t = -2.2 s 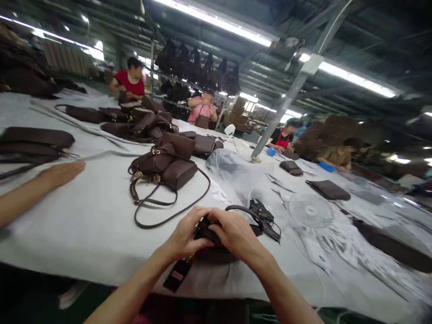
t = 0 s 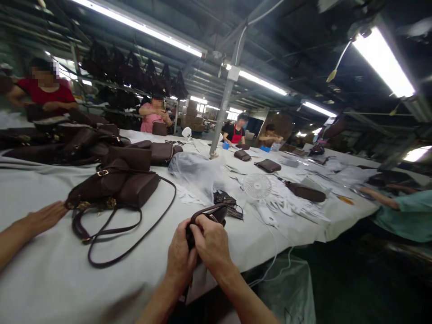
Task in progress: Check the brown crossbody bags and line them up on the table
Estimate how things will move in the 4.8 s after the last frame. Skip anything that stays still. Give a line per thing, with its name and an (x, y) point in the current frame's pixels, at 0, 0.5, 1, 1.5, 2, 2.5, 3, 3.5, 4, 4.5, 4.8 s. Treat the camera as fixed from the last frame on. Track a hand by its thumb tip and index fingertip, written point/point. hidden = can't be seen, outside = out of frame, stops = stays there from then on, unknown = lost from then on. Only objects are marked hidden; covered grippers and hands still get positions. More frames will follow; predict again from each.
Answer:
brown crossbody bag: (206, 230) (211, 235) (204, 237) (206, 245) (203, 247) (204, 239) (200, 238) (198, 238) (206, 232) (211, 234) (210, 232)
left hand: (193, 242)/(190, 221) (196, 237)/(198, 225) (184, 219)/(183, 208) (201, 224)/(203, 224) (175, 215)/(174, 219) (182, 227)/(181, 234) (184, 238)/(187, 230) (191, 234)/(196, 222) (204, 241)/(199, 220) (201, 232)/(198, 222) (199, 232)/(198, 226)
right hand: (196, 224)/(194, 231) (201, 236)/(189, 230) (211, 226)/(209, 222) (214, 244)/(211, 220) (218, 237)/(213, 231) (224, 220)/(219, 212) (197, 227)/(192, 231) (199, 219)/(204, 221) (204, 221)/(197, 223) (199, 224)/(199, 225) (196, 219)/(199, 220)

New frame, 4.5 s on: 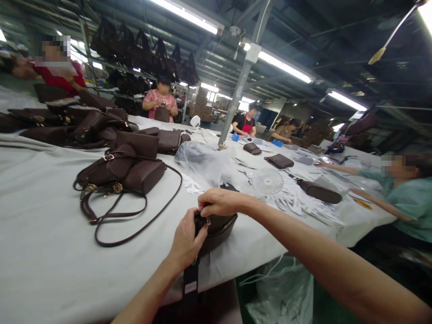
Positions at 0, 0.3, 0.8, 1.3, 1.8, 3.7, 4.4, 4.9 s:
brown crossbody bag: (216, 227) (215, 226) (215, 220) (211, 227) (204, 220) hidden (288, 159) (288, 159)
brown crossbody bag: (107, 167) (107, 167) (107, 167) (107, 167) (107, 167) (122, 147) (167, 235) (194, 219)
left hand: (205, 224)/(203, 214) (203, 223)/(202, 217) (205, 225)/(202, 209) (206, 229)/(204, 214) (192, 224)/(191, 215) (85, 157)/(86, 140) (145, 185)/(145, 184) (169, 227)/(164, 223)
right hand: (204, 216)/(204, 217) (201, 211)/(204, 212) (213, 219)/(208, 220) (209, 213)/(213, 224) (192, 217)/(191, 226) unknown

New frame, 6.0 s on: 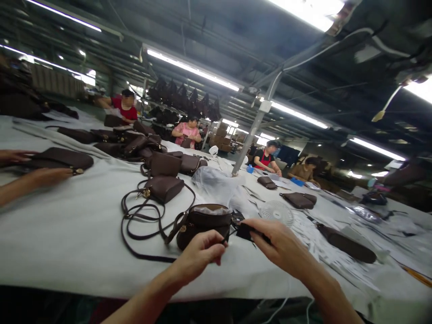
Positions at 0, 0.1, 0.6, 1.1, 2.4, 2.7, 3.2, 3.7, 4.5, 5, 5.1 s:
brown crossbody bag: (205, 225) (205, 225) (205, 225) (205, 225) (207, 231) (207, 232) (206, 231) (209, 230) (211, 230) stops
black hang tag with string: (245, 231) (250, 242) hidden hidden (198, 219) (201, 219) (202, 219) stops
left hand: (225, 251)/(226, 246) (213, 252)/(213, 263) (190, 268)/(195, 273) (181, 250)/(185, 252) (187, 226)/(193, 219) (189, 226)/(195, 221) (192, 206)/(194, 212) (194, 204)/(193, 208) stops
right hand: (254, 234)/(240, 229) (257, 244)/(244, 239) (193, 277)/(187, 267) (177, 258)/(180, 260) (191, 206)/(196, 212) (193, 205)/(197, 210) (194, 206)/(198, 210) (198, 205)/(200, 208) (198, 207)/(197, 206) stops

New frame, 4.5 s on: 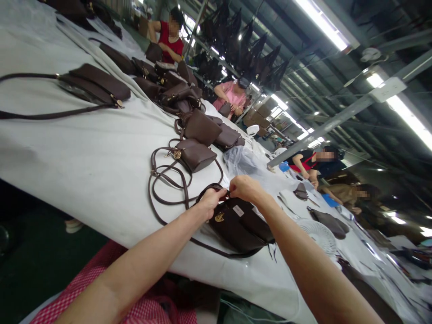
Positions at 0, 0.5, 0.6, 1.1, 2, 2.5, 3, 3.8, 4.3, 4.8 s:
brown crossbody bag: (240, 225) (241, 226) (241, 227) (242, 228) (245, 232) stops
black hang tag with string: (237, 208) (236, 208) (237, 210) (236, 209) (240, 218) (239, 217) (236, 209) (231, 187) (219, 186) (202, 194)
left hand: (230, 189)/(227, 193) (231, 187)/(228, 192) (232, 187)/(229, 192) (233, 199)/(232, 194) (237, 195)/(230, 188) (230, 192)/(227, 193) (231, 202)/(227, 199) (222, 189)/(223, 184) (216, 186)/(214, 187) (220, 189)/(219, 191)
right hand: (233, 195)/(231, 192) (234, 193)/(230, 188) (235, 193)/(230, 189) (235, 194)/(229, 185) (230, 192)/(228, 195) (230, 193)/(228, 197) (237, 193)/(232, 193) (236, 192)/(234, 193) (228, 193)/(224, 192) (218, 196)/(215, 193)

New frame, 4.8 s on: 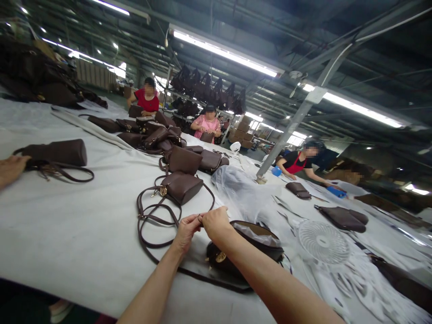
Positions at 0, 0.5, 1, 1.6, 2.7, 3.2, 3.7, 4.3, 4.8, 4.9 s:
brown crossbody bag: (246, 254) (245, 253) (256, 255) (257, 267) outside (241, 319) (219, 264) (229, 298) (210, 277) (207, 276)
black hang tag with string: (189, 227) (171, 241) (187, 259) (190, 271) hidden (176, 289) (174, 279) (160, 281) (147, 283) (144, 283)
left hand: (204, 217)/(206, 219) (166, 240)/(166, 241) (193, 232)/(191, 228) (227, 169)/(235, 173) (193, 174)/(191, 177) (219, 189)/(204, 198) (201, 214)/(196, 220) (212, 202)/(205, 206) (223, 184)/(215, 192) (197, 169)/(197, 179)
right hand: (206, 225)/(204, 222) (235, 233)/(232, 221) (252, 272)/(243, 247) (280, 282)/(274, 259) outside unknown

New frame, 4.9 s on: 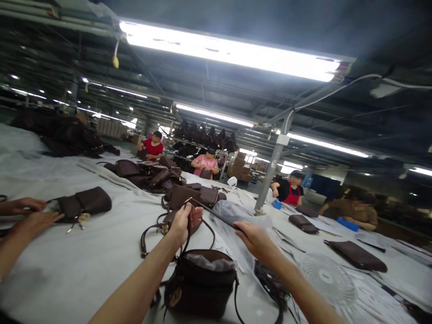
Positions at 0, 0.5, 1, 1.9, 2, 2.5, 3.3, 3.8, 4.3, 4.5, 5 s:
brown crossbody bag: (203, 284) (192, 280) (195, 284) (191, 275) (192, 276) (198, 276) (227, 267) (226, 270) (220, 272) (219, 272) (194, 282)
black hang tag with string: (155, 297) (147, 287) (158, 288) (152, 274) (153, 275) (160, 280) (180, 271) (180, 274) hidden hidden hidden
white paper strip: hidden hidden hidden hidden hidden hidden hidden (256, 283) (248, 297) (252, 311) (224, 291)
left hand: (195, 203)/(195, 210) (173, 195)/(176, 205) (207, 216)/(201, 221) (194, 200)/(187, 205) (210, 214)/(204, 212) (215, 236)/(218, 228) (212, 234)/(204, 238) (209, 235)/(204, 237) (208, 234)/(204, 235) (208, 234)/(204, 235) (206, 238)/(203, 241)
right hand: (233, 231)/(228, 231) (241, 236)/(241, 242) (228, 210)/(228, 214) (231, 230)/(231, 238) (224, 223)/(225, 231) (217, 228)/(208, 209) (250, 285)/(254, 285) (264, 304)/(257, 294) (255, 315)/(254, 315) (256, 317)/(253, 311) (218, 277)/(218, 294)

